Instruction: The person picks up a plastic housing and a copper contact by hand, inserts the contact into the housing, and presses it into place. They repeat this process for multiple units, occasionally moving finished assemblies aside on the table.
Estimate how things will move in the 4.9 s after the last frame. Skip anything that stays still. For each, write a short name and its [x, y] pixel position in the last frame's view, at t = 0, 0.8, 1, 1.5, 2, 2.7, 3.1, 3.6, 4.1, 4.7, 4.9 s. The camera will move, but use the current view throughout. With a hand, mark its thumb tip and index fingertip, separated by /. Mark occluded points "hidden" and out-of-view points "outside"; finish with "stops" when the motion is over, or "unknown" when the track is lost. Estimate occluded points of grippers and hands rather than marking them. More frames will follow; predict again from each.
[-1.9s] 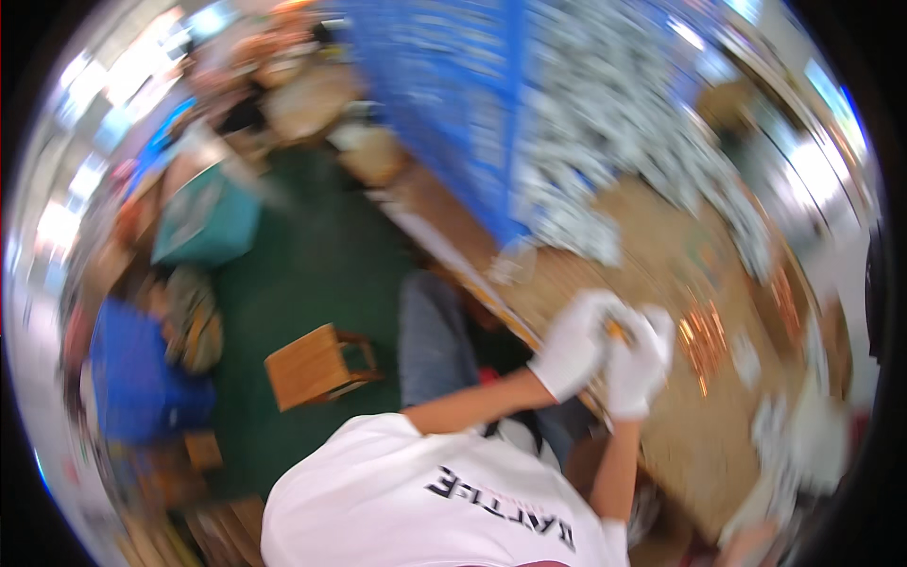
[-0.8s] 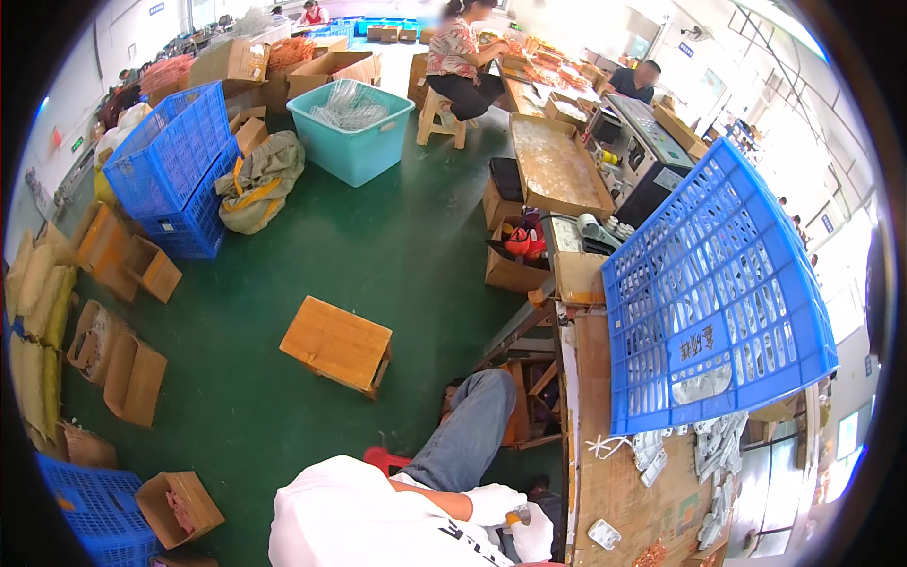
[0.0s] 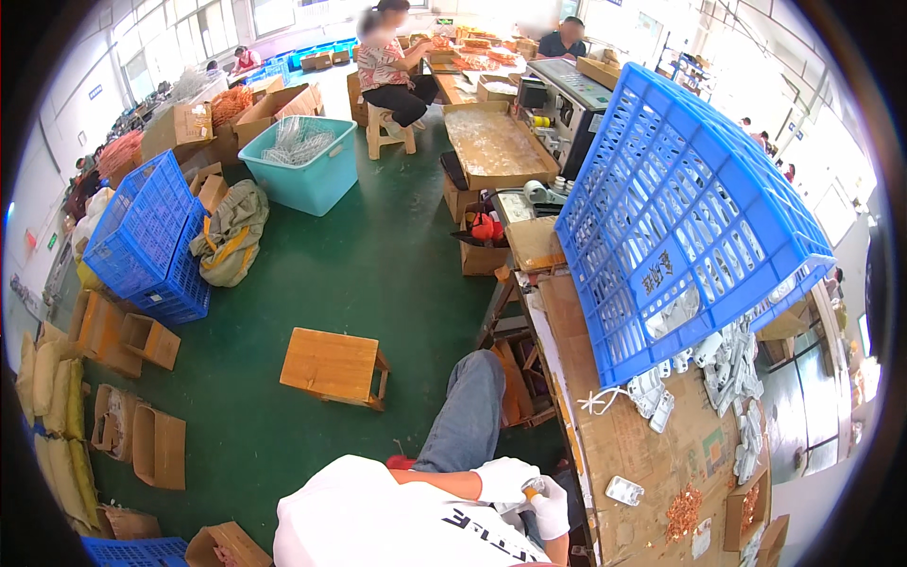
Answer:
white plastic housing: [534, 488] [543, 485] [537, 492] [533, 496] [523, 497] outside outside stops
white plastic housing: [662, 411] [662, 411] [662, 411] [662, 411] [662, 411] [662, 411] [662, 411] [656, 432] [557, 440] [564, 464] [574, 467]
left hand: [524, 497]/[530, 490] [534, 495]/[540, 485] [530, 497]/[536, 488] [527, 488]/[531, 486] [520, 492]/[524, 490] [405, 374]/[405, 365] [340, 440]/[341, 439] [444, 414]/[450, 417] [548, 446]/[553, 440] [550, 473]/[568, 443] [559, 474]/[581, 444]
right hand: [528, 492]/[525, 484] [532, 487]/[539, 477] [527, 495]/[532, 493] [527, 497]/[530, 489] [513, 504]/[518, 491] outside [697, 498]/[715, 483] [628, 447]/[644, 435] [679, 488]/[685, 478] [691, 480]/[692, 473] [690, 481]/[690, 473]

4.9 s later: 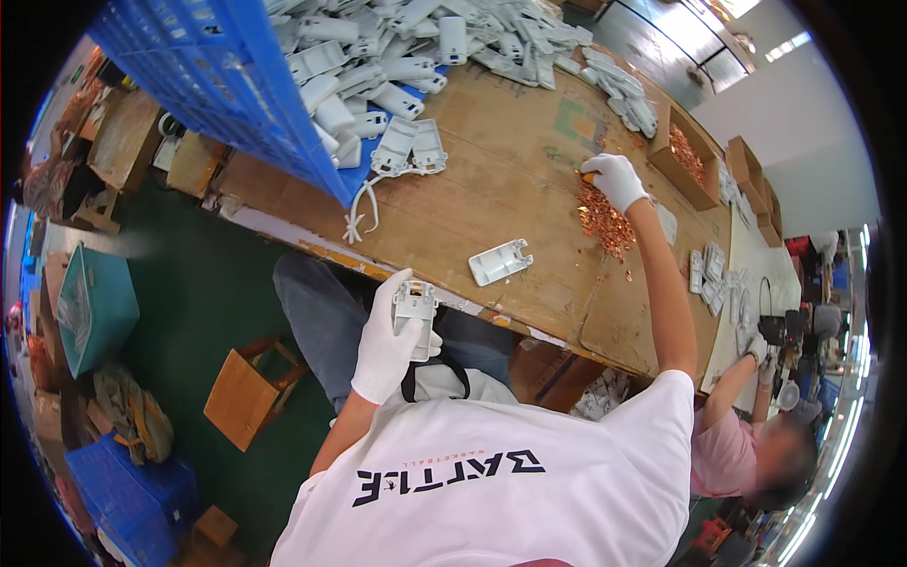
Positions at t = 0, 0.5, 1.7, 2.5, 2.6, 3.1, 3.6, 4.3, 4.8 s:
white plastic housing: [414, 315] [414, 327] [439, 385] [449, 388] [449, 390] [448, 355] [702, 243] [708, 238] [708, 238]
white plastic housing: [427, 146] [427, 146] [427, 146] [427, 146] [427, 146] [427, 146] [427, 146] [497, 171] [484, 216]
white plastic housing: [394, 146] [394, 146] [394, 146] [394, 146] [394, 146] [394, 146] [389, 134] [439, 139] [439, 139]
left hand: [415, 326]/[407, 274] [416, 333]/[411, 290] [435, 398]/[438, 376] [430, 390]/[438, 378] [432, 386]/[438, 377] [441, 351]/[444, 336] [402, 150]/[391, 135] [484, 182]/[483, 159] [487, 197]/[506, 180]
right hand: [593, 177]/[586, 169] [576, 178]/[572, 171] [454, 392]/[447, 380] [450, 401]/[449, 388] [447, 407]/[449, 389] [446, 387]/[469, 328] [683, 251]/[700, 240] [637, 268]/[636, 262] [639, 267]/[637, 259]

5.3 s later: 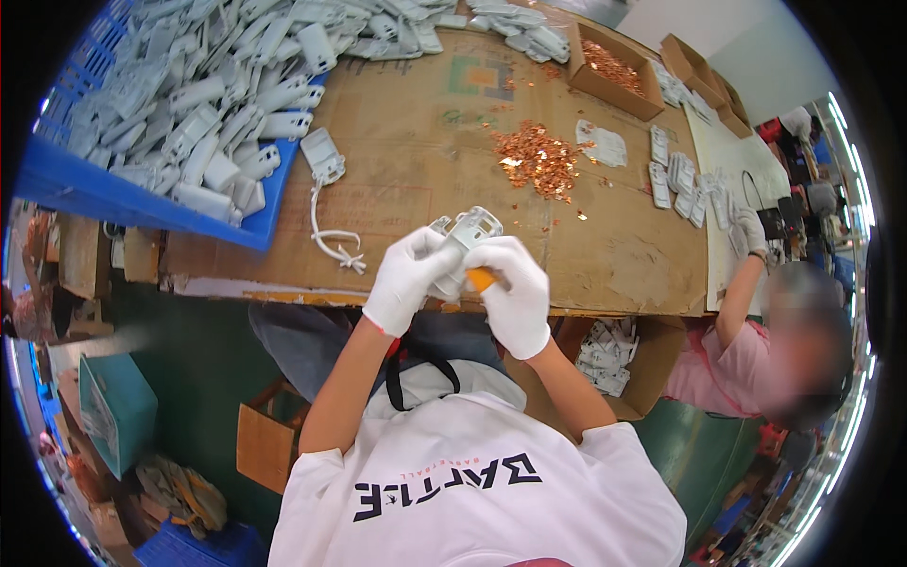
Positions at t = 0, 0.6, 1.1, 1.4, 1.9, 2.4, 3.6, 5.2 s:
white plastic housing: [465, 247] [446, 328] [451, 377] [447, 368] [460, 345] [663, 153] hidden hidden
white plastic housing: [322, 155] [322, 155] [322, 155] [322, 155] [322, 155] [315, 158] [357, 244] [314, 317]
knotted white cord: [329, 240] [329, 240] [329, 240] [329, 240] [329, 240] [329, 240] [330, 200] [336, 206]
left hand: [454, 253]/[454, 243] [452, 339]/[440, 316] [449, 384]/[445, 369] [448, 369]/[446, 355] [450, 354]/[442, 329] [322, 172]/[338, 154] [361, 242]/[328, 190] [333, 319]/[295, 300]
right hand: [467, 278]/[466, 266] [449, 323]/[451, 297] [467, 383]/[447, 365] [464, 381]/[458, 342] [483, 344]/[477, 320] [602, 195]/[604, 183] [590, 195]/[590, 192] [331, 310]/[327, 299]

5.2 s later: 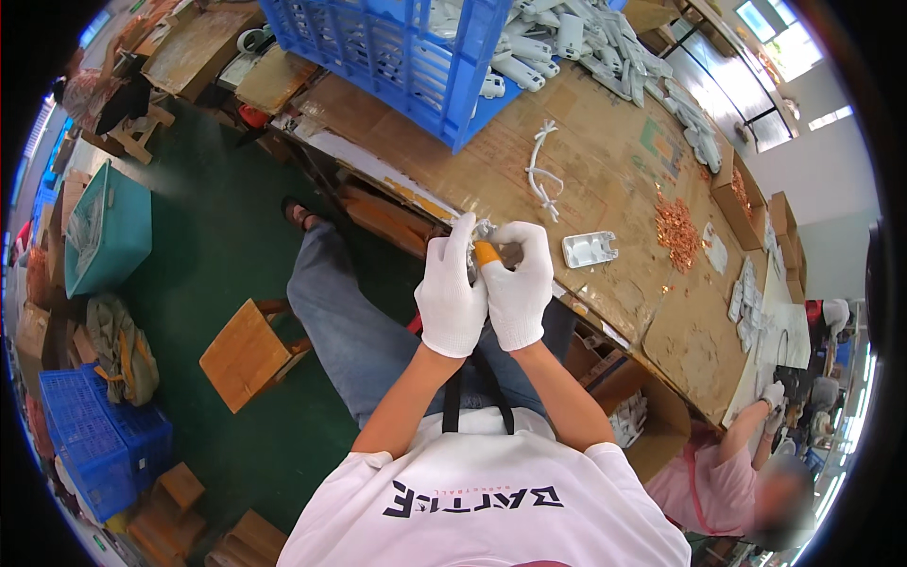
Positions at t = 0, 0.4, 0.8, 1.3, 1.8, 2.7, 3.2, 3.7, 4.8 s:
white plastic housing: [479, 244] [503, 258] [537, 254] [566, 241] [565, 224] [752, 279] hidden hidden hidden
white plastic housing: hidden hidden hidden hidden hidden hidden [534, 52] [578, 65] [630, 235]
white plastic housing: hidden hidden hidden hidden hidden hidden hidden [593, 67] [603, 92]
left hand: [476, 260]/[458, 218] [497, 262]/[503, 228] [525, 254]/[533, 237] [556, 223]/[553, 214] [561, 225]/[563, 212] [477, 73]/[471, 66] [524, 83]/[525, 64] [574, 76]/[567, 72] [629, 219]/[635, 209]
right hand: [482, 251]/[488, 237] [509, 251]/[515, 239] [535, 256]/[549, 247] [562, 273]/[590, 229] [559, 269]/[574, 231] [728, 291]/[741, 276] [663, 289]/[664, 283] [665, 284]/[669, 279] [638, 230]/[646, 225]

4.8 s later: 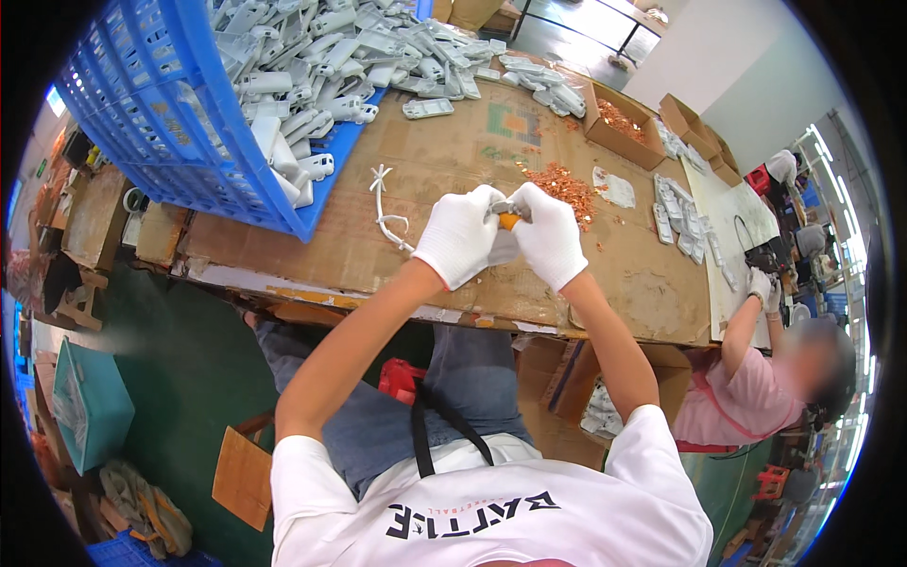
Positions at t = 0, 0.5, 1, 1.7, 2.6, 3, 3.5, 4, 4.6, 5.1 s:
white plastic housing: [502, 230] [554, 201] [670, 197] hidden hidden hidden hidden hidden hidden hidden
white plastic housing: [427, 108] [427, 108] [444, 146] [472, 184] [527, 233] [533, 227] [541, 210] [537, 214] [529, 205] [668, 202]
left hand: [493, 216]/[496, 203] [522, 184]/[523, 157] [449, 146]/[437, 149] [466, 181]/[470, 150] [521, 223]/[521, 209] [523, 212]/[522, 201] [526, 205]/[531, 194] [521, 209]/[523, 201] [524, 206]/[525, 196] [452, 229]/[458, 225]
right hand: [508, 221]/[514, 211] [560, 222]/[580, 176] [620, 238]/[621, 227] [607, 225]/[602, 223] [529, 224]/[532, 211] [535, 221]/[537, 207] [528, 247]/[541, 211] [527, 257]/[534, 217] [524, 254]/[531, 217] [651, 213]/[664, 207]

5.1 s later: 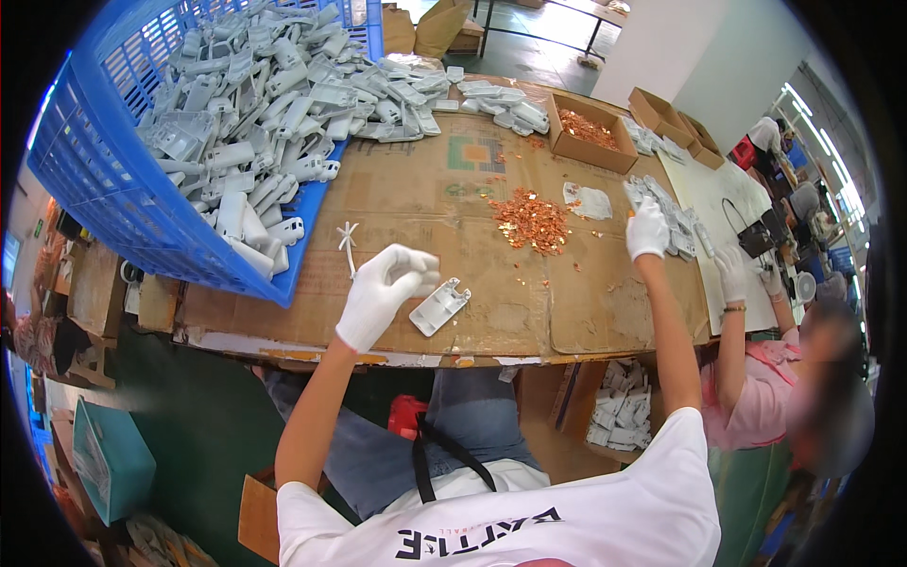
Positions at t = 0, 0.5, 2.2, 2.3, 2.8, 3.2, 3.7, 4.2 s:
white plastic housing: hidden hidden hidden hidden [272, 193] [289, 191] [421, 288] [385, 324]
left hand: [414, 278]/[419, 273] [334, 397]/[333, 393] [339, 427]/[340, 425] [339, 421]/[343, 419] [359, 421]/[359, 421] [345, 427]/[342, 416] [408, 304]/[411, 293] [380, 336]/[365, 289]
right hand: [629, 216]/[641, 208] [467, 178]/[461, 156] [309, 235]/[296, 222] [316, 299]/[301, 287] [280, 205]/[269, 182] [305, 182]/[306, 179] [449, 249]/[437, 235] [489, 178]/[484, 178]

